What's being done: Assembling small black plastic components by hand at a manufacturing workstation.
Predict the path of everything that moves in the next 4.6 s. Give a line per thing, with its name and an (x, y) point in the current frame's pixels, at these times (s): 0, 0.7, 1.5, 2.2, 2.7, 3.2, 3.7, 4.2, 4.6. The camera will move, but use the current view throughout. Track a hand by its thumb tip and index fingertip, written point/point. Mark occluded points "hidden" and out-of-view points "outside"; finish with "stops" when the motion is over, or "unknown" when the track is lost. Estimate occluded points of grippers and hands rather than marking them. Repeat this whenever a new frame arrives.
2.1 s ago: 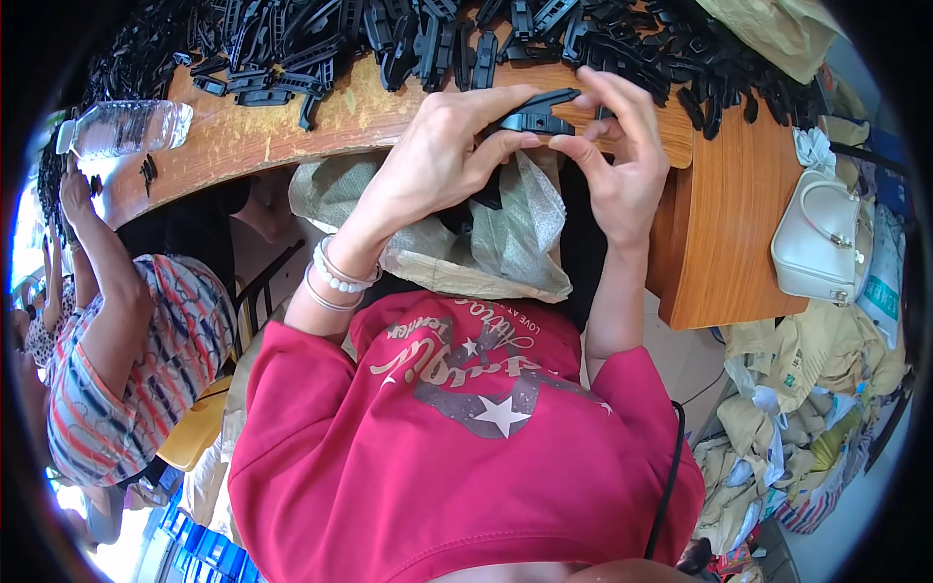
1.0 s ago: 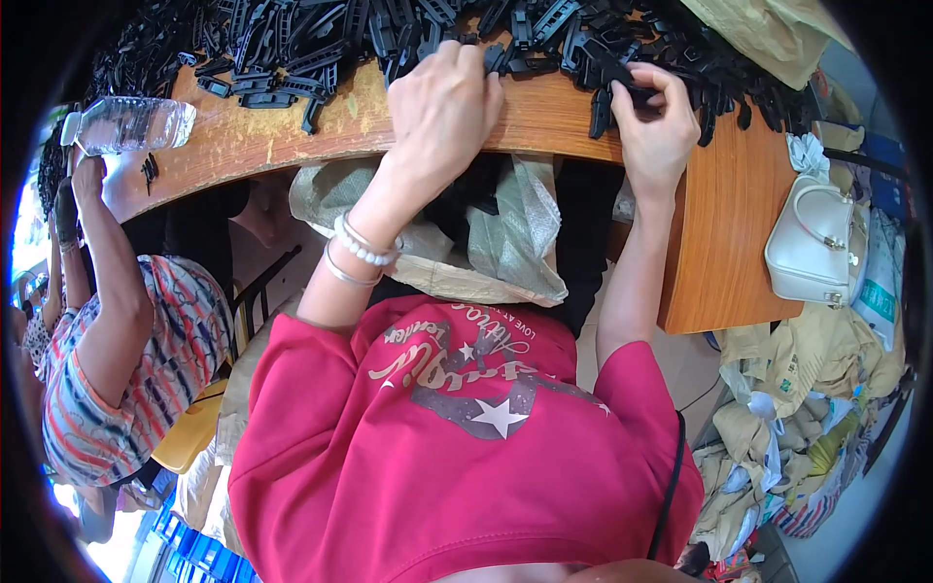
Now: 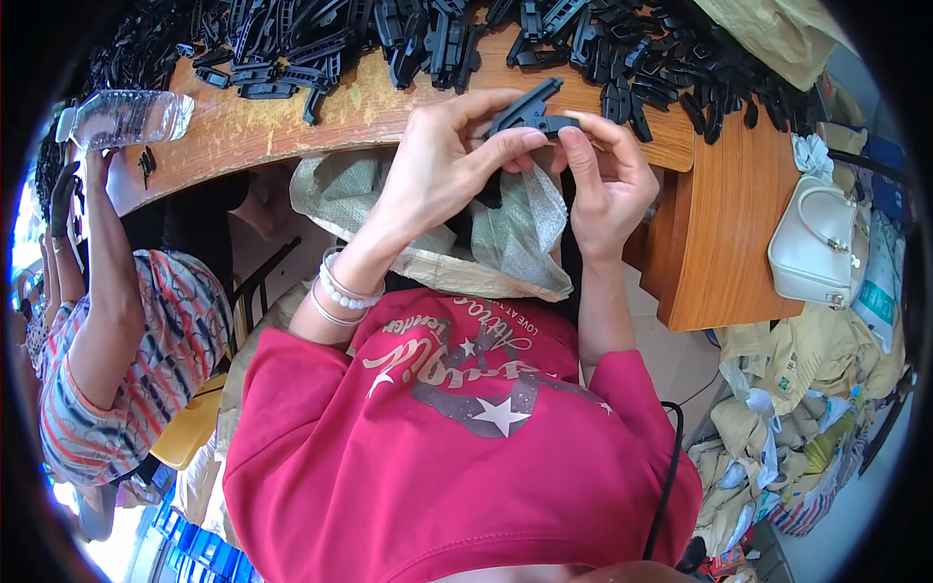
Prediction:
long black plastic clip base: (522, 109) (498, 145) hidden hidden hidden hidden hidden hidden hidden
short black plastic clip lever: (548, 125) (511, 154) hidden hidden hidden hidden hidden hidden hidden
long black plastic clip base: hidden hidden (513, 63) (530, 96) (450, 61) hidden hidden hidden hidden
short black plastic clip lever: hidden hidden (577, 92) (548, 112) (460, 70) hidden hidden hidden hidden
long black plastic clip base: hidden hidden hidden hidden hidden outside (524, 58) (542, 89) (501, 159)
short black plastic clip lever: hidden hidden hidden hidden hidden (662, 34) (556, 75) (549, 106) (513, 170)
left hand: (539, 146)/(530, 113) (515, 170)/(508, 134) (503, 53)/(517, 45) (534, 133)/(539, 86) (440, 1)/(456, 45) outside (515, 49)/(523, 61) (532, 122)/(532, 74) (520, 177)/(513, 138)
right hand: (554, 135)/(560, 118) (546, 107)/(547, 89) (577, 108)/(580, 66) (563, 119)/(589, 73) (633, 48)/(630, 33) (656, 38)/(662, 27) (567, 94)/(556, 71) (566, 112)/(580, 74) (621, 80)/(617, 70)

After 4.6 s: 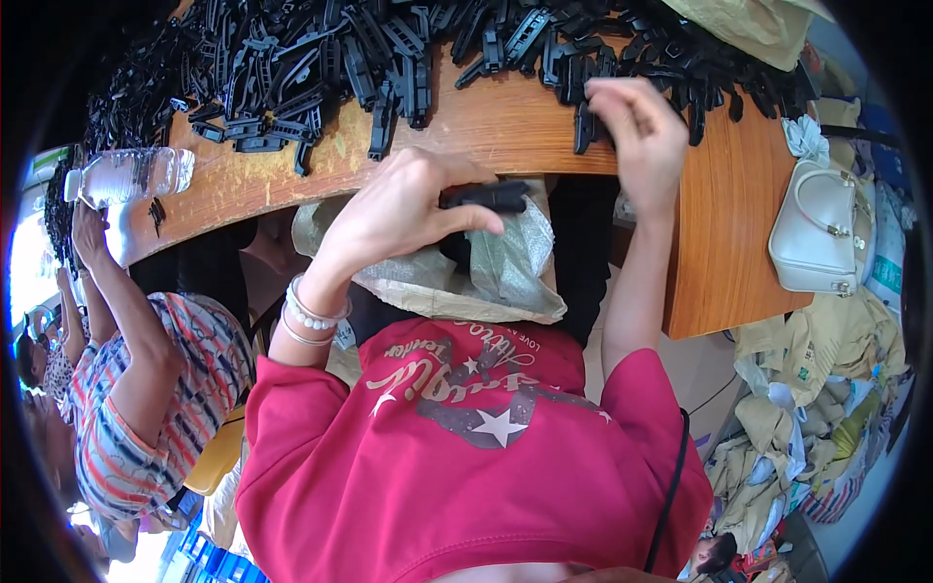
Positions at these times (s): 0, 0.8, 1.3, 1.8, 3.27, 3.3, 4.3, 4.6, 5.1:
long black plastic clip base: hidden hidden (571, 129) (510, 136) hidden hidden hidden hidden hidden
short black plastic clip lever: hidden (598, 82) (580, 145) (518, 147) hidden hidden hidden hidden hidden
long black plastic clip base: hidden hidden hidden hidden hidden hidden hidden (497, 26) (542, 131)
short black plastic clip lever: hidden hidden hidden hidden hidden hidden (638, 114) (637, 111) (568, 153)
left hand: (502, 210)/(494, 170) (541, 51)/(528, 43) (563, 162)/(568, 123) (507, 81)/(507, 113) (552, 153)/(542, 123) (549, 159)/(538, 121) (504, 86)/(484, 81) (508, 40)/(474, 38) (552, 164)/(552, 130)
right hand: (594, 97)/(590, 86) (617, 88)/(609, 67) (593, 147)/(618, 102) (621, 143)/(634, 137) (578, 153)/(577, 139) (574, 153)/(575, 140) (627, 114)/(639, 107) (638, 127)/(641, 109) (572, 167)/(580, 152)

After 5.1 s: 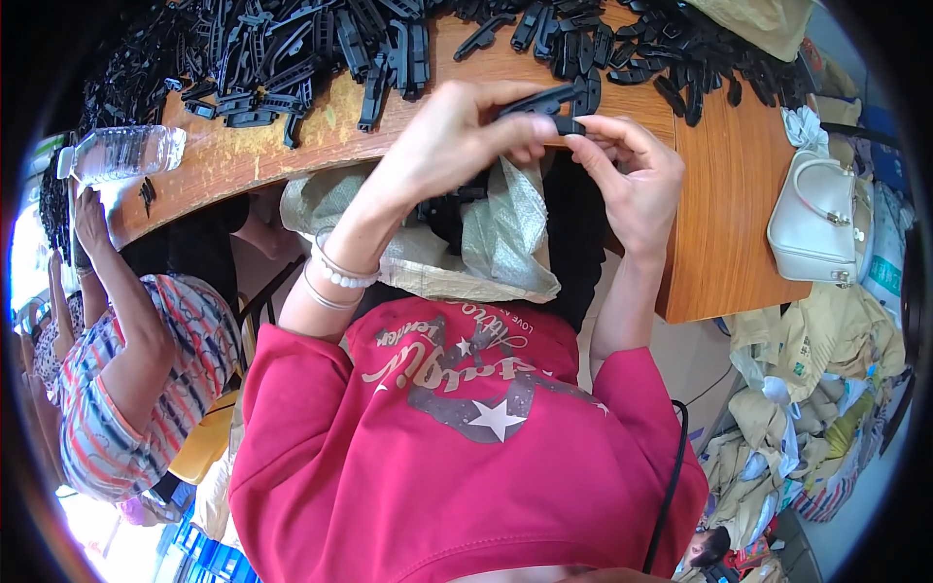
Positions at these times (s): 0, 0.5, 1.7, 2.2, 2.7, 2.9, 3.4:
long black plastic clip base: (536, 102) (551, 124) hidden hidden hidden hidden hidden
long black plastic clip base: (483, 36) (483, 36) (525, 90) (515, 130) (518, 141) (514, 148) hidden
short black plastic clip lever: hidden hidden (630, 103) (533, 151) (527, 156) (522, 158) hidden
left hand: (546, 135)/(546, 103) (537, 149)/(549, 106) (511, 83)/(512, 71) (526, 132)/(524, 144) (518, 181)/(495, 154) (512, 188)/(496, 150) (392, 103)/(373, 97)
right hand: (568, 139)/(576, 125) (566, 143)/(580, 104) (646, 119)/(649, 92) (562, 155)/(555, 129) (537, 164)/(538, 115) (534, 162)/(538, 129) (610, 95)/(622, 96)

